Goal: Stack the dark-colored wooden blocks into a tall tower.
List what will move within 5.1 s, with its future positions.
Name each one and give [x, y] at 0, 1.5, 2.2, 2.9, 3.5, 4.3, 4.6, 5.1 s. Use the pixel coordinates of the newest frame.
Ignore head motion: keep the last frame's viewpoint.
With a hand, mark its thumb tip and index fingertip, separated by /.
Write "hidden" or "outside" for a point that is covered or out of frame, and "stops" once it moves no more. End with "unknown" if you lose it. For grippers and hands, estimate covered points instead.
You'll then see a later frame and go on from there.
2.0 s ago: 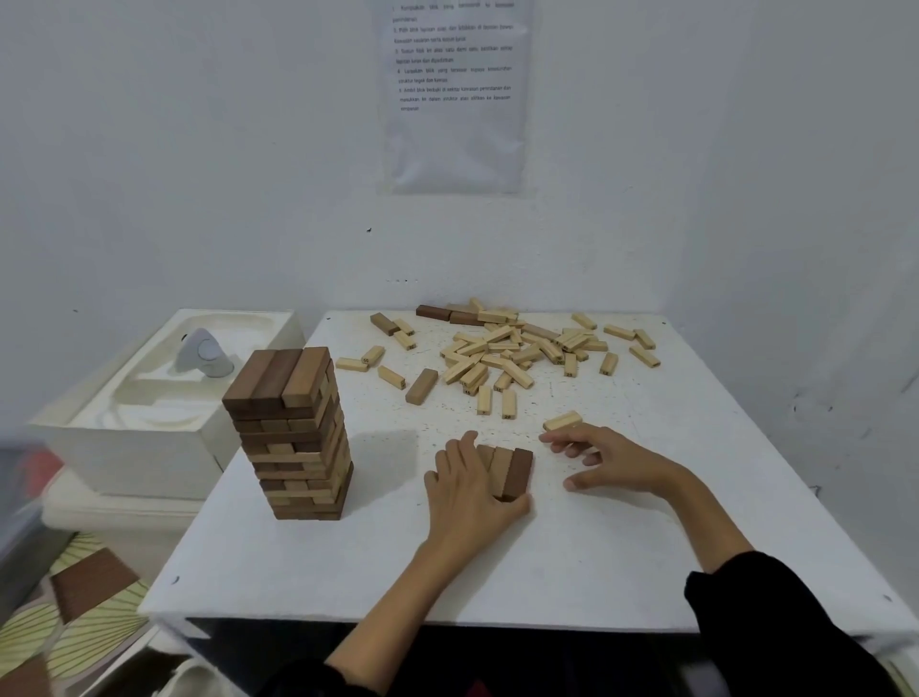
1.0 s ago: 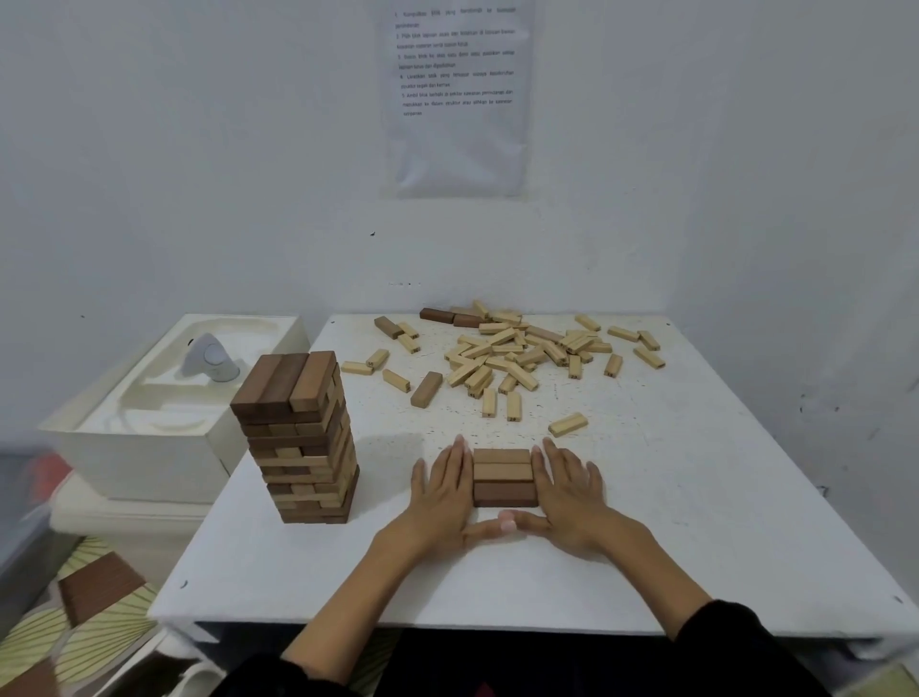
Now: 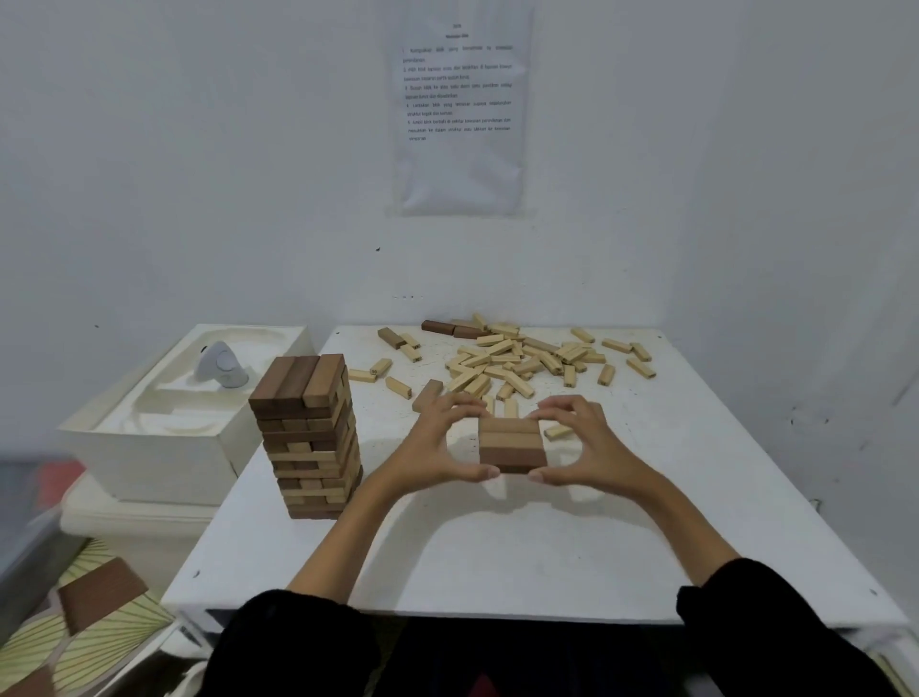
row of three brown wooden blocks: [511, 443] [297, 364] stops
left hand: [502, 472]/[497, 417] [269, 391]/[291, 342] [266, 390]/[293, 340] [490, 317]/[499, 313] [453, 334]/[459, 329] [408, 339]/[394, 325] [402, 339]/[389, 330] [389, 339]/[396, 337]
right hand: [525, 481]/[521, 420] [304, 390]/[320, 336] [308, 388]/[324, 332] [513, 327]/[509, 310] [507, 346]/[500, 333] [451, 340]/[449, 322] [444, 328]/[428, 317] [450, 322]/[429, 313]

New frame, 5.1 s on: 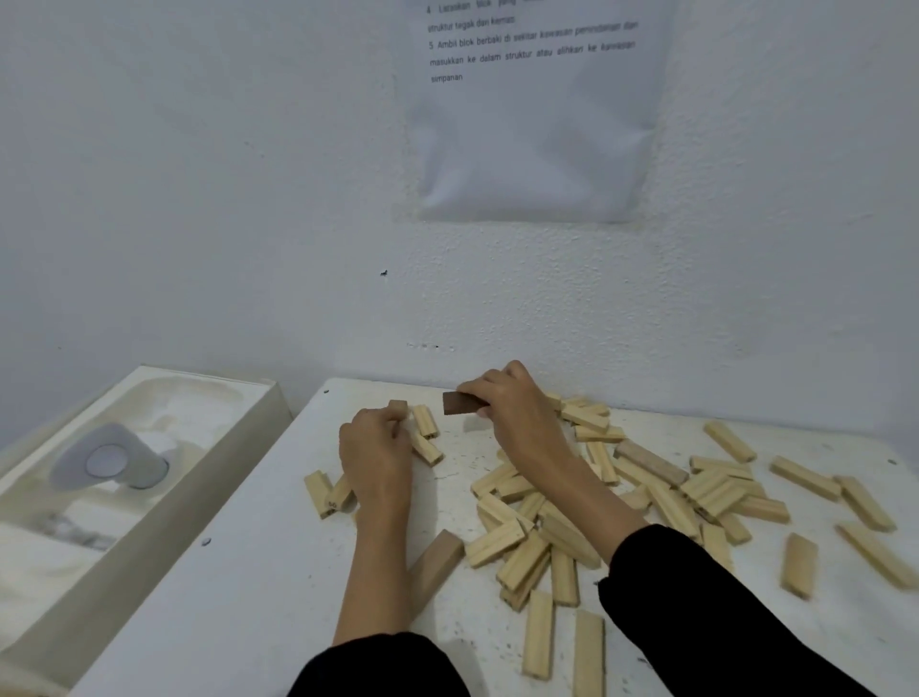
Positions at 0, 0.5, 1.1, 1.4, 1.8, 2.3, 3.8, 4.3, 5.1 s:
grayish-brown wooden block: [398, 411] [480, 482] outside outside outside outside outside outside hidden
dark brown wooden block: [462, 402] [537, 513] outside outside outside outside outside outside hidden
left hand: [390, 421]/[404, 415] [487, 483]/[491, 473] outside outside outside outside outside outside unknown
right hand: [491, 401]/[458, 381] [561, 505]/[523, 483] outside outside outside outside outside outside unknown

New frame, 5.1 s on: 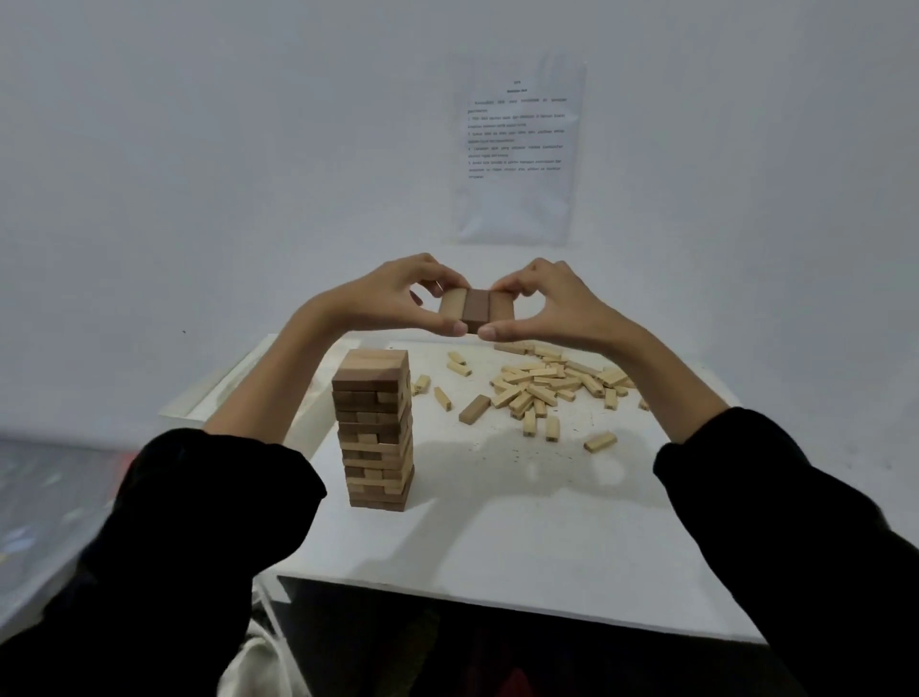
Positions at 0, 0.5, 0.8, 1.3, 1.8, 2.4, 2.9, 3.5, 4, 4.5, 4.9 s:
grayish-brown wooden block: [452, 305] [356, 343] [352, 356] [349, 357] stops
dark brown wooden block: [477, 308] [376, 343] [371, 356] stops
reddish-brown wooden block: [501, 308] [399, 342] [393, 356] stops
left hand: [465, 322]/[473, 291] [360, 362]/[379, 328] [353, 375]/[375, 343] [352, 377]/[374, 344] [372, 338]/[387, 311] [541, 324]/[545, 318] [489, 406]/[473, 389] [483, 407]/[476, 400] stops
right hand: [475, 331]/[480, 293] [373, 363]/[388, 323] [367, 375]/[384, 336] [364, 374]/[383, 334] [401, 350]/[414, 312] [566, 344]/[561, 336] [577, 383]/[571, 367] [570, 361]/[572, 366] [516, 345]/[516, 332] [496, 349]/[500, 347] [502, 362]/[493, 349]

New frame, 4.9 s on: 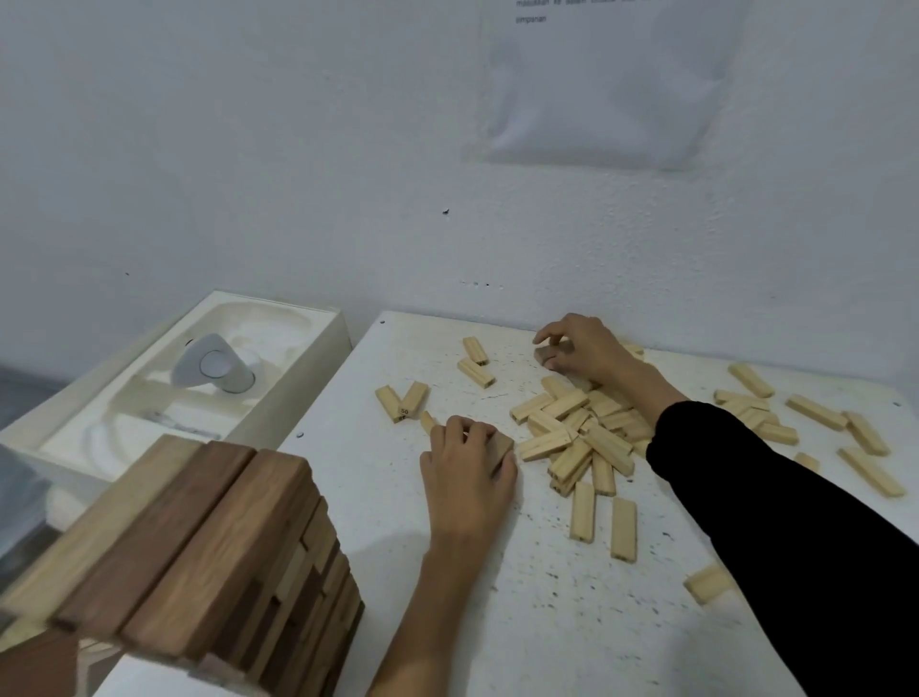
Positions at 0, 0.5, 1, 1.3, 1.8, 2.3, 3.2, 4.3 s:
medium brown wooden block: [497, 451] [502, 451] [558, 569] [546, 635] [569, 679] [594, 656] [609, 686] outside
pale brown wooden block: hidden hidden hidden outside outside outside outside [621, 695]
tan-brown wooden block: [551, 354] [547, 359] [643, 593] [639, 649] [706, 669] [684, 675] [682, 696] [615, 645]
left hand: [506, 447]/[496, 437] [512, 447]/[507, 425] [567, 545]/[567, 542] [562, 596]/[541, 570] outside/[563, 554] outside/[611, 569] outside/[622, 598] outside/[634, 595]
right hand: [547, 363]/[536, 339] [555, 368]/[544, 347] [646, 618]/[623, 583] [620, 655]/[626, 613] [679, 611]/[667, 586] outside/[649, 613] outside/[650, 619] [753, 668]/[696, 616]

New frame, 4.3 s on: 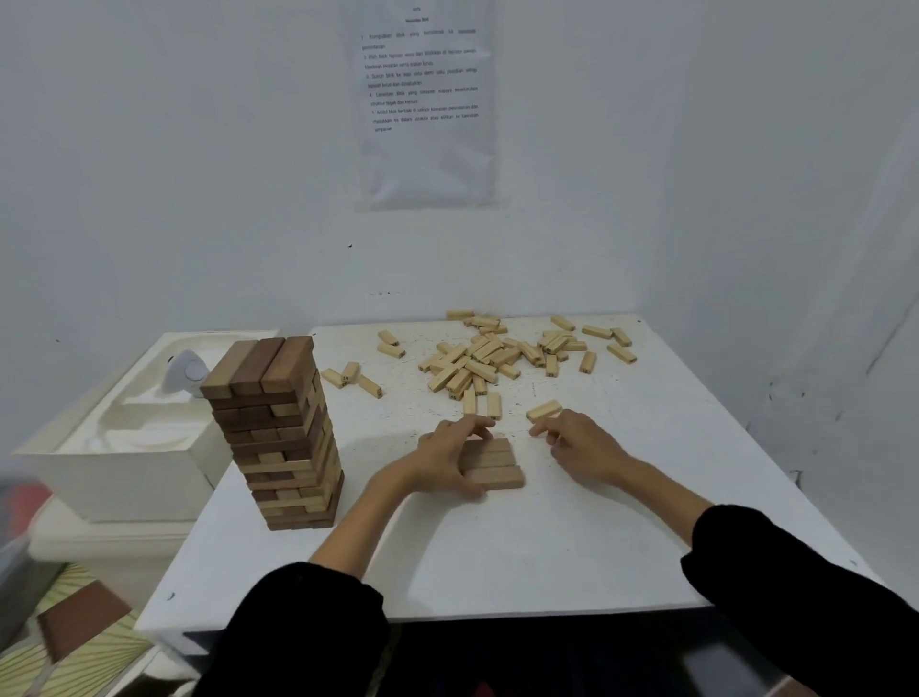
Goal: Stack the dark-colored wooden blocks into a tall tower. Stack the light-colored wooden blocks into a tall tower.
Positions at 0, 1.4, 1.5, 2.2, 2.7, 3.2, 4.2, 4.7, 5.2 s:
medium brown wooden block: [495, 479] [491, 479] [490, 479] [502, 279] [327, 264] [247, 356] [254, 364] [245, 366] [245, 366]
pale brown wooden block: [491, 461] [489, 461] [488, 461] [499, 265] [328, 246] [250, 336] [258, 344] stops
tan-brown wooden block: [488, 447] [488, 448] [487, 448] [495, 256] [333, 235] [260, 322] [266, 331] stops
left hand: [486, 492]/[495, 423] [480, 493]/[470, 441] [481, 492]/[472, 441] [480, 284]/[470, 252] [303, 273]/[310, 233] [216, 377]/[247, 318] [225, 386]/[248, 335] [230, 314]/[245, 296] [436, 189]/[437, 186]
right hand: [556, 441]/[532, 432] [506, 494]/[498, 445] [504, 494]/[497, 445] [512, 299]/[507, 261] [348, 281]/[353, 236] [252, 377]/[277, 324] [275, 372]/[290, 324] [286, 340]/[307, 305] [482, 270]/[472, 261]

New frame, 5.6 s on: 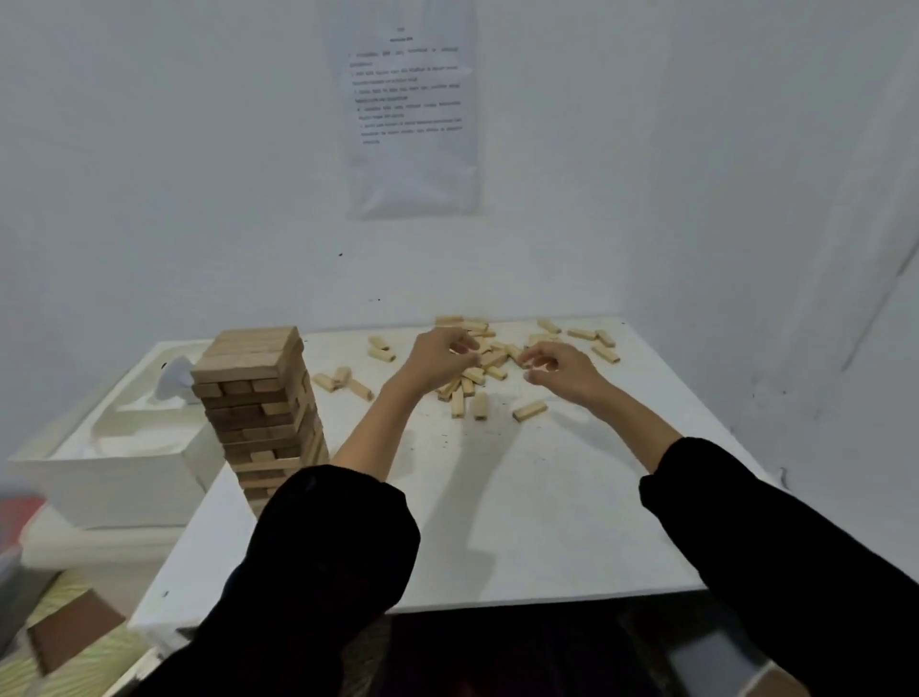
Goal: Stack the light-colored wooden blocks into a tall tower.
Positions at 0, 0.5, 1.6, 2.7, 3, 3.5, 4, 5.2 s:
light wooden block: [530, 411] [533, 409] [522, 409] [482, 461] [478, 460] [482, 468] [477, 474] [480, 478]
light wooden block: hidden [432, 381] [442, 377] [444, 466] [452, 461] [452, 471] [450, 475] [450, 481]
light wooden block: hidden [447, 382] [453, 388] [462, 458] [465, 460] [465, 470] [464, 474] [465, 480]
left hand: [478, 354]/[477, 350] [436, 392]/[432, 373] [454, 381]/[440, 377] [453, 491]/[455, 432] [467, 481]/[464, 441] [462, 491]/[456, 448] [464, 496]/[458, 453] [457, 412]/[452, 398]
right hand: [525, 374]/[518, 362] [518, 413]/[540, 391] [512, 424]/[519, 392] [471, 475]/[475, 432] [474, 479]/[474, 427] [471, 487]/[472, 441] [464, 490]/[460, 448] [476, 414]/[484, 395]

